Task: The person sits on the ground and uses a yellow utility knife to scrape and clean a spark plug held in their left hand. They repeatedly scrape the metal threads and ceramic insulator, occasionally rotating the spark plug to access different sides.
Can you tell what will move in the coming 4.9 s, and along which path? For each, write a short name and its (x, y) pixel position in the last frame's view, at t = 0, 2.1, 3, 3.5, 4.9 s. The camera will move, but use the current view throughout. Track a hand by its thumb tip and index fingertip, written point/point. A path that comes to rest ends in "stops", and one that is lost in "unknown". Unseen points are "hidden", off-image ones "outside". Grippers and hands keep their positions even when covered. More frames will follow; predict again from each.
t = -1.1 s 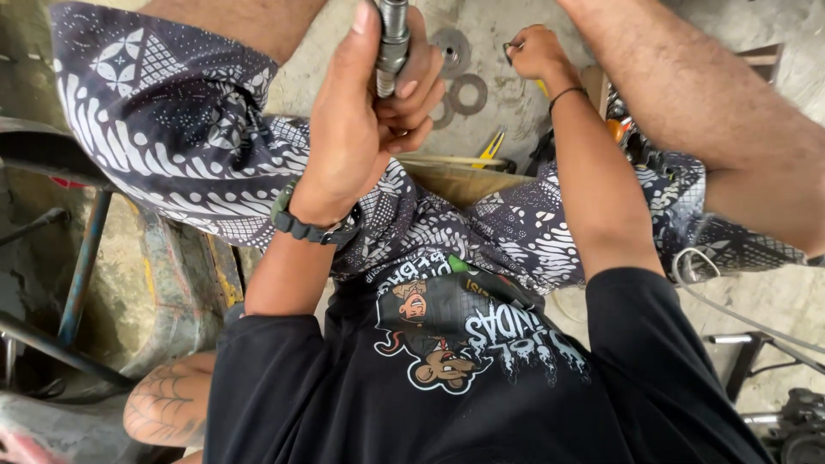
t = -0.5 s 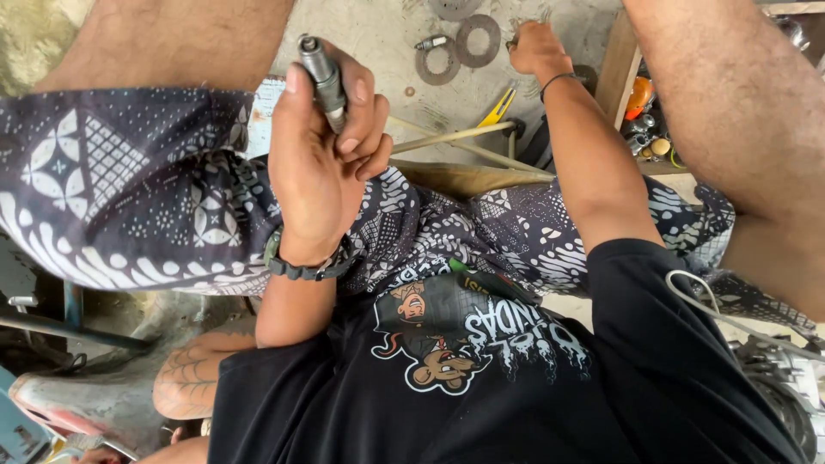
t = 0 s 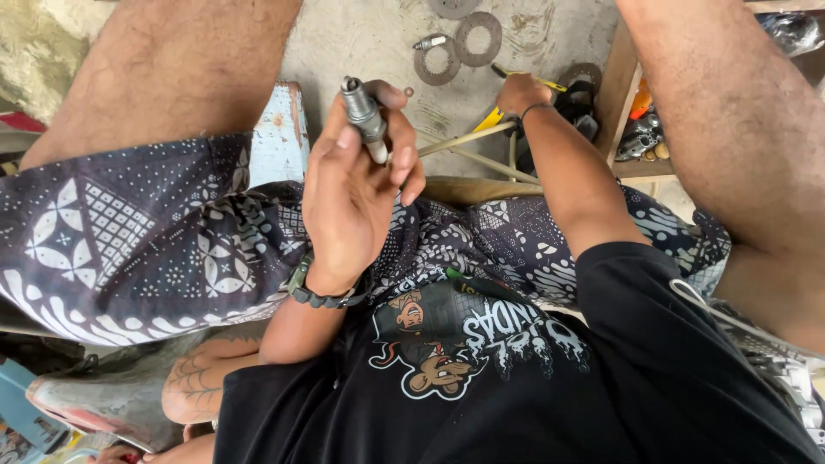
spark plug: (365, 119) (350, 332) (430, 427) outside outside
yellow utility knife: (489, 122) (517, 433) outside (649, 430) outside
left hand: (352, 128)/(399, 107) (353, 358)/(384, 302) (429, 458)/(485, 398) outside outside
right hand: (497, 100)/(513, 97) (481, 194)/(495, 241) (744, 405)/(822, 381) (665, 407)/(656, 382) outside

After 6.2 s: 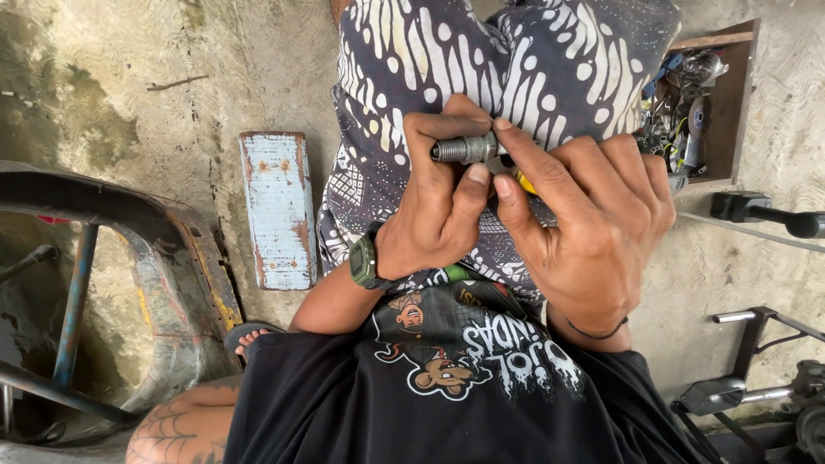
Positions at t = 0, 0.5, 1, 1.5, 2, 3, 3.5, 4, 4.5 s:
spark plug: (469, 150) (480, 153) stops
left hand: (476, 165)/(478, 131) (485, 186)/(485, 139) (489, 179)/(492, 138) (492, 176)/(489, 140) stops
right hand: (497, 173)/(502, 126) (504, 173)/(508, 125) (512, 175)/(510, 129) stops

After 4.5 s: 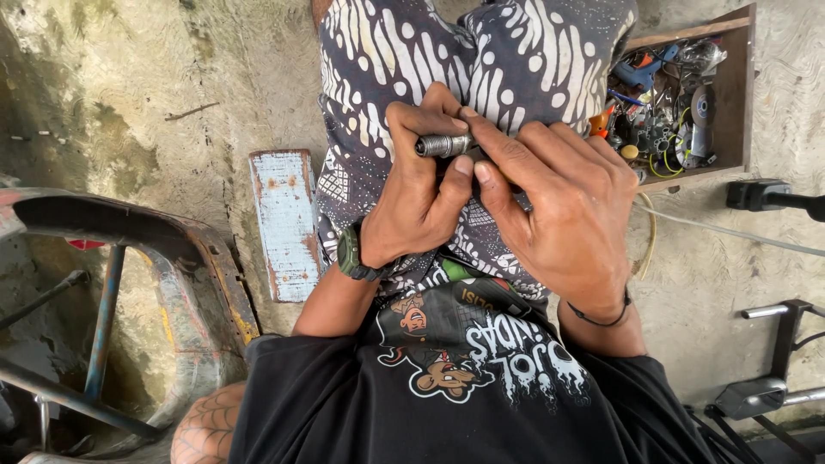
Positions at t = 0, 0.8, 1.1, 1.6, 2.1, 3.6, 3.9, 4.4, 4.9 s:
left hand: (460, 156)/(460, 131) (461, 158)/(463, 131) (461, 156)/(462, 133) (461, 160)/(464, 132) (458, 159)/(462, 135) (446, 139)/(458, 132) (452, 141)/(460, 132) (454, 142)/(457, 134) (459, 141)/(458, 131)
right hand: (478, 157)/(469, 113) (480, 157)/(470, 113) (478, 157)/(470, 116) (484, 162)/(473, 124) (481, 162)/(471, 121) (478, 156)/(474, 130) (478, 162)/(475, 137) (480, 158)/(477, 137) (484, 153)/(485, 144)

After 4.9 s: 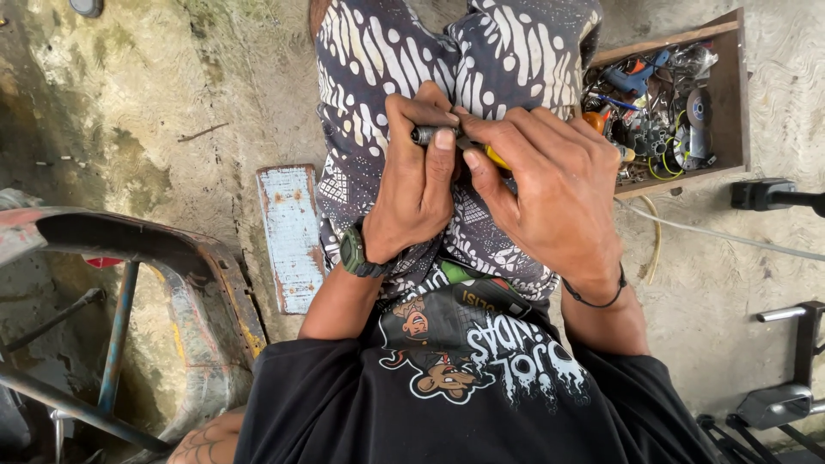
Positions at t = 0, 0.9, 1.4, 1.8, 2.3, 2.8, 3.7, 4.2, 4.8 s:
spark plug: (446, 137) (451, 136) (449, 137) (428, 115) (453, 77) (489, 72) (507, 91) (513, 120) (508, 117)
yellow utility knife: (499, 159) (551, 174) (522, 151) (549, 151) (542, 87) (570, 84) (577, 113) (576, 149) (558, 142)
left hand: (442, 130)/(444, 124) (439, 148)/(455, 122) (446, 148)/(450, 121) (421, 134)/(453, 104) (428, 85)/(487, 67) (405, 2)/outside outside (512, 141)/(510, 102) (504, 132)/(496, 105)
right hand: (466, 140)/(469, 135) (520, 154)/(522, 143) (485, 141)/(498, 138) (509, 127)/(501, 114) (490, 99)/outside (496, 80)/(522, 51) (495, 112)/(535, 79) (512, 141)/(539, 104) (532, 138)/(539, 88)

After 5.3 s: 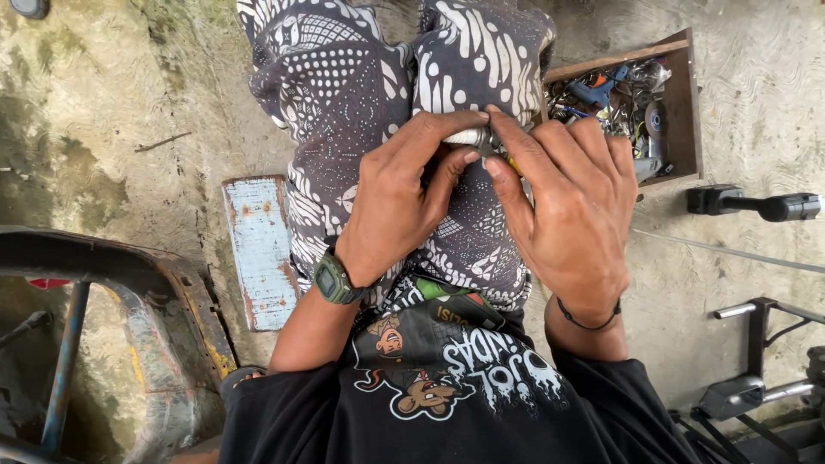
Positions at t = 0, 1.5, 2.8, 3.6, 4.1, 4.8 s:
spark plug: (480, 137) (478, 134) (478, 131) (470, 135) (455, 108) (470, 129)
yellow utility knife: (513, 162) (520, 161) (530, 160) (511, 192) (531, 171) (534, 162)
left hand: (474, 151)/(479, 116) (468, 144)/(476, 117) (474, 144)/(474, 113) (464, 161)/(481, 111) (437, 136)/(443, 95) (462, 104)/(458, 97)
right hand: (488, 162)/(493, 108) (489, 153)/(492, 119) (499, 156)/(501, 120) (472, 182)/(496, 161) (514, 183)/(515, 115) (501, 143)/(508, 131)

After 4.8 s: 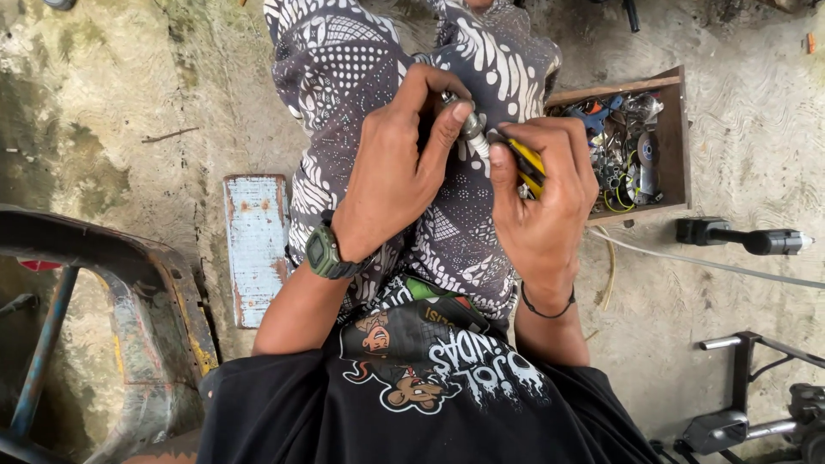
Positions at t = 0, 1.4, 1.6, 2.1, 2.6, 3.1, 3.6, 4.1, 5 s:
spark plug: (470, 129) (472, 135) (474, 135) (467, 146) (457, 140) (462, 148) (454, 139) stops
yellow utility knife: (527, 165) (520, 180) (527, 190) (548, 202) (609, 228) (565, 210) (542, 239) (537, 242) (535, 241)
left hand: (464, 104)/(461, 100) (467, 153)/(469, 92) (479, 150)/(461, 113) (478, 167)/(470, 127) (461, 159)/(459, 115) (465, 161)/(470, 134) (447, 154)/(450, 112) (460, 170)/(447, 137) (457, 162)/(453, 146)
right hand: (498, 144)/(505, 136) (518, 158)/(546, 101) (534, 161)/(563, 149) (582, 174)/(596, 164) (560, 243)/(597, 144) (527, 183)/(541, 165) (493, 178)/(521, 176) (488, 168)/(511, 178) (479, 164)/(508, 177)

